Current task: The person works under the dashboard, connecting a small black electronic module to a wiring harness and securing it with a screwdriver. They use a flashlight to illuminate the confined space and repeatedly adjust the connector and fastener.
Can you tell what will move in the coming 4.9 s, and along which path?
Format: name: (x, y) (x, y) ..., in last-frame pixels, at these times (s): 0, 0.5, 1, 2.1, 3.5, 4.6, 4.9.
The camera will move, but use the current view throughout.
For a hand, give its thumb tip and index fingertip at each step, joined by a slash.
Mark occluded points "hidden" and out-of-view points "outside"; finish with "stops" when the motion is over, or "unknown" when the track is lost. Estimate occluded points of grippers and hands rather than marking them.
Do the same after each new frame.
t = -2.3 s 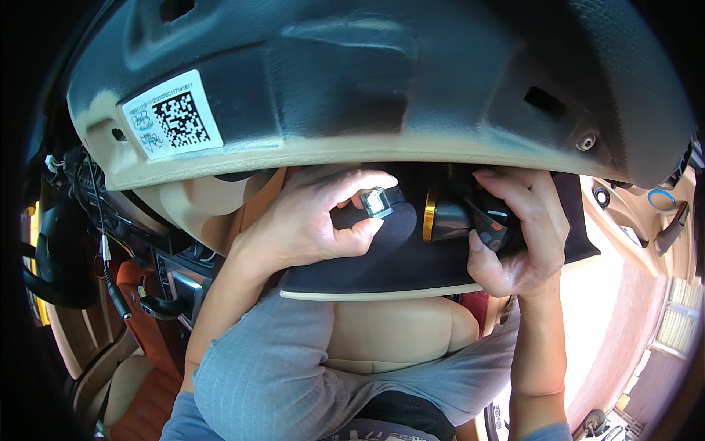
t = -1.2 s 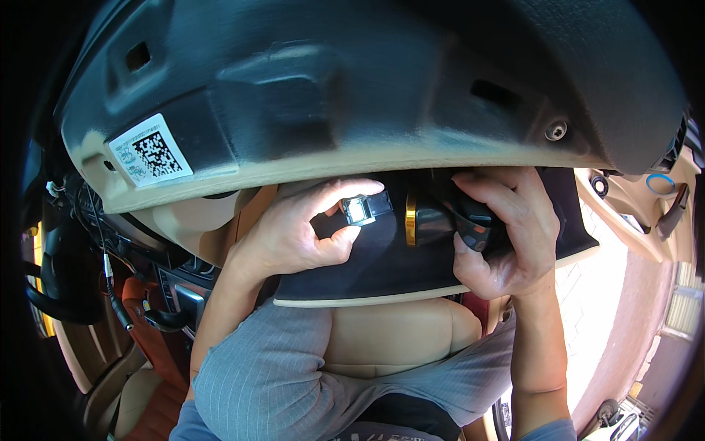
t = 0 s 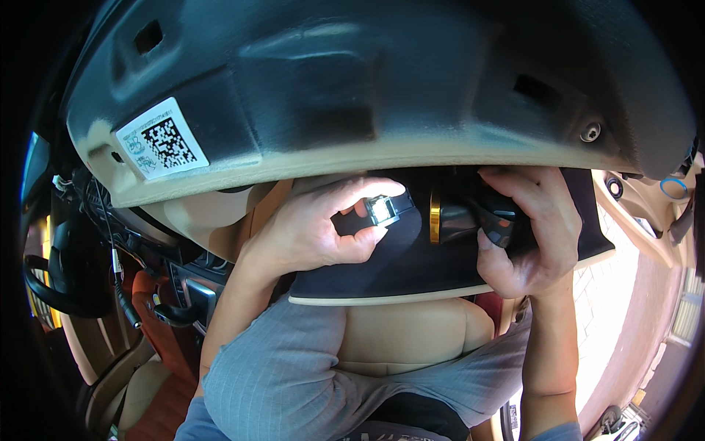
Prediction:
small black connector module: (388, 207) (390, 207) (391, 207) (388, 202) (392, 193) (379, 192) (379, 193)
black headlamp flashlight with gold rim: (463, 218) (464, 215) (464, 214) (464, 186) (470, 193) hidden hidden
left hand: (374, 235)/(395, 184) (372, 240)/(395, 188) (370, 239)/(390, 190) (367, 224)/(398, 178) (371, 183)/(382, 169) (380, 192)/(375, 180) (385, 189)/(378, 177)
right hand: (489, 234)/(492, 173) (490, 229)/(491, 170) (492, 232)/(493, 169) (490, 197)/(495, 162) (494, 208)/(499, 163) (407, 190)/(401, 173) (407, 191)/(403, 178)

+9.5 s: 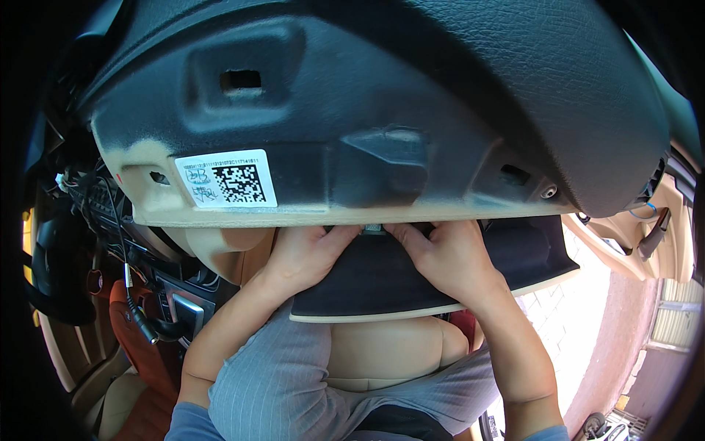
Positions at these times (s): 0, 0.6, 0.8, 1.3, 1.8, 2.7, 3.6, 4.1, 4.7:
small black connector module: (373, 229) (369, 209) (358, 193) (355, 194) (370, 207) (386, 202) (375, 203) (359, 217) (351, 235)
black headlamp flashlight with gold rim: hidden (441, 205) (441, 205) (441, 205) (441, 205) (441, 205) (442, 187) (409, 234) (399, 245)
blue-handled straight screwdriver: hidden hidden hidden hidden hidden (510, 278) (449, 196) (420, 263) (406, 271)
left hand: (358, 221)/(364, 206) (366, 206)/(361, 202) (363, 192)/(359, 188) (357, 193)/(357, 186) (366, 206)/(364, 194) (372, 196)/(381, 188) (381, 220)/(378, 187) (364, 229)/(360, 202) (348, 246)/(354, 215)
right hand: (391, 225)/(390, 206) (484, 317)/(491, 309) (458, 329)/(458, 319) (454, 262)/(456, 260) (449, 245)/(446, 246) (449, 268)/(448, 256) (455, 203)/(471, 162) (427, 266)/(436, 232) (421, 272)/(420, 237)

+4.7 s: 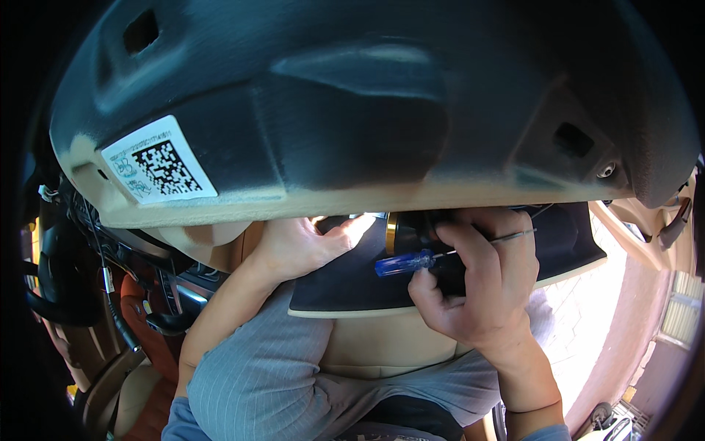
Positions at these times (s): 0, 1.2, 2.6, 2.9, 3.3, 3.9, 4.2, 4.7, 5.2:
small black connector module: (361, 217) (355, 222) (347, 226) (361, 215) (330, 209) (327, 199) (332, 182) (345, 179) (350, 200)
black headlamp flashlight with gold rim: (416, 230) (423, 201) stops
blue-handled straight screwdriver: (424, 260) (477, 277) (405, 224) (392, 245) (375, 274) (421, 267) (432, 265) (443, 263) hidden
left hand: (358, 229)/(364, 194) (345, 244)/(353, 186) (343, 241)/(370, 172) (345, 226)/(379, 177) (333, 232)/(346, 161) (315, 199)/(332, 165) (320, 184)/(341, 147) (334, 191)/(342, 162) (343, 206)/(353, 187)
right hand: (441, 260)/(442, 221) (499, 274)/(506, 262) (395, 265)/(388, 232) (433, 353)/(436, 307) (384, 312)/(392, 269) (442, 338)/(437, 321) (471, 267)/(470, 263) (463, 230)/(469, 221) (482, 265)/(486, 258)

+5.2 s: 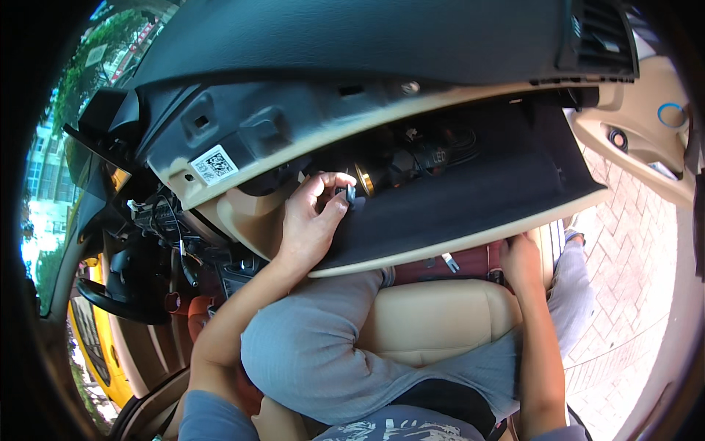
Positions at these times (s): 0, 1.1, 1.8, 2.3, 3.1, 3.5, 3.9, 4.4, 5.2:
small black connector module: (348, 194) (351, 199) (347, 202) (349, 204) (351, 200) (353, 202) (349, 209) stops
blue-handled bent-tip pick: hidden (385, 220) (387, 230) (389, 230) (394, 220) (387, 232) (385, 247) (365, 230) (372, 238)
left hand: (342, 198)/(349, 184) (344, 215)/(346, 184) (332, 210)/(343, 184) (335, 213)/(345, 185) (342, 219)/(351, 187) (337, 219)/(350, 184) (331, 225)/(344, 190) stops
right hand: (506, 242)/(510, 236) (370, 233)/(389, 206) (373, 237)/(394, 216) (364, 242)/(393, 215) (373, 225)/(399, 216) (371, 244)/(390, 217) (384, 259)/(387, 232) (381, 257)/(377, 230) (375, 251)/(378, 232)

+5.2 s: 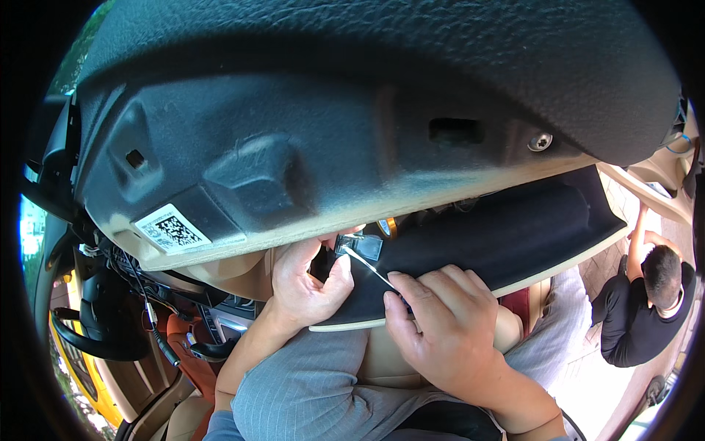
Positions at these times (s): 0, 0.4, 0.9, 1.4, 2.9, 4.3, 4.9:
small black connector module: (358, 247) (360, 246) (372, 239) (366, 242) (367, 246) stops
blue-handled bent-tip pick: (394, 290) (408, 294) (396, 242) (383, 240) (388, 257) stops
left hand: (342, 264)/(349, 227) (346, 265)/(354, 225) (367, 253)/(357, 231) (342, 263)/(355, 223) (349, 266)/(345, 225) stops
right hand: (394, 300)/(398, 279) (402, 297)/(405, 277) (415, 261)/(408, 246) (407, 261)/(399, 242) (407, 275)/(404, 258) stops

